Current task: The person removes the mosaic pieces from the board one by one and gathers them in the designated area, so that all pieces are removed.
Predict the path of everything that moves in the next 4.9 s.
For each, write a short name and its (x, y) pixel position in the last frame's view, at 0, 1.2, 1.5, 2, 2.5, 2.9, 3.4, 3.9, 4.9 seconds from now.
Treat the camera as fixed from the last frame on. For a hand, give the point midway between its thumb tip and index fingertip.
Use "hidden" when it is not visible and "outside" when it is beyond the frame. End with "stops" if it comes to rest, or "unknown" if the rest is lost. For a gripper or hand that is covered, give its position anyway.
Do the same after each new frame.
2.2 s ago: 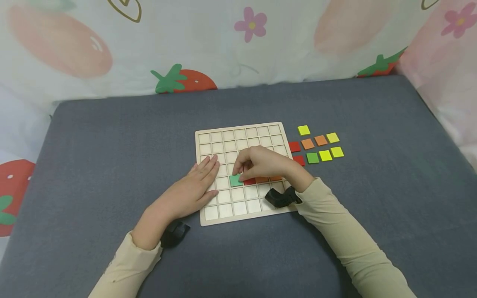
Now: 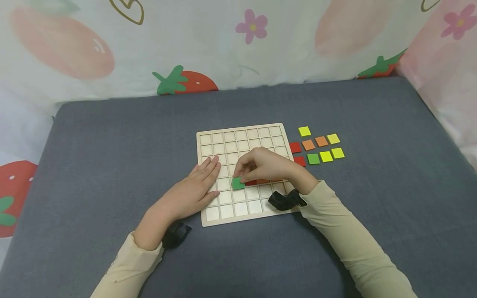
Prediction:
green square tile: (238, 184) (253, 184) (256, 184) (266, 183) (276, 181) (286, 176) (291, 175) (294, 174) (302, 172)
right hand: (235, 178) (250, 178) (252, 178) (262, 177) (271, 177) (281, 173) (286, 171) (289, 170) (297, 168)

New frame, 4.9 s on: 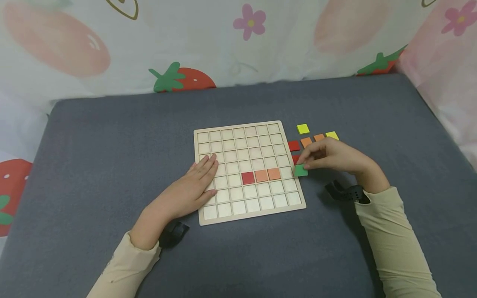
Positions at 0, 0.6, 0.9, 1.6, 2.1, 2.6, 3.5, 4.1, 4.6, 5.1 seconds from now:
right hand: (295, 166) (297, 168) (297, 168) (298, 170) (298, 170) (299, 169) (289, 166) (271, 169) (255, 171) (247, 172)

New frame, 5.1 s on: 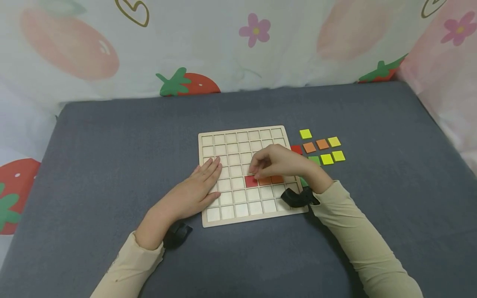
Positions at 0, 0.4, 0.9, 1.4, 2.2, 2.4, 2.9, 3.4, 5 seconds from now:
red square tile: (251, 181) (251, 181) (251, 181) (252, 180) (250, 183) (250, 186) (251, 186) (253, 184) (267, 181)
right hand: (250, 175) (248, 177) (248, 179) (248, 179) (246, 180) (245, 181) (246, 181) (249, 180) (263, 177)

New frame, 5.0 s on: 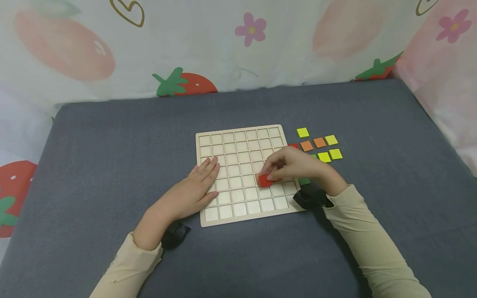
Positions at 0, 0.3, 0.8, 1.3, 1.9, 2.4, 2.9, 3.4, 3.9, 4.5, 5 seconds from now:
red square tile: (265, 180) (272, 180) (280, 177) (288, 175) (298, 174) (305, 174) (312, 173) (317, 174) stops
right hand: (261, 176) (267, 176) (275, 174) (282, 171) (291, 170) (298, 170) (304, 169) (309, 169) (310, 169) (311, 169) (311, 165)

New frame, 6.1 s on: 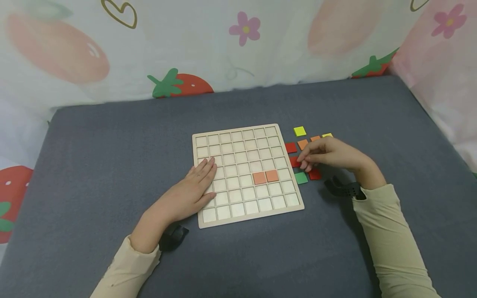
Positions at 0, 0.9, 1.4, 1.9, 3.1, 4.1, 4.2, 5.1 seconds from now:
right hand: (295, 161) (278, 171) (269, 172) (261, 170) (257, 176) stops

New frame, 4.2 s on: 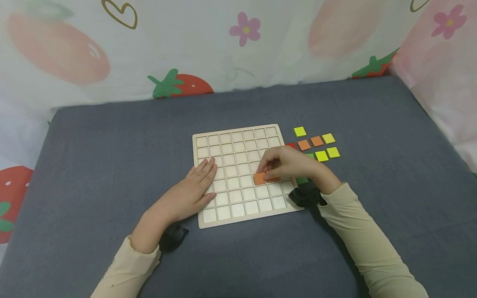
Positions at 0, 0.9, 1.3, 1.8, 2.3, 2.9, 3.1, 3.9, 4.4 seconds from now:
orange square tile: (259, 178) (260, 179) (262, 177) (263, 176) (270, 176) (274, 172) (277, 170) (288, 163) (295, 159)
right hand: (258, 174) (258, 174) (259, 172) (260, 171) (266, 171) (271, 169) (273, 167) (284, 159) (291, 155)

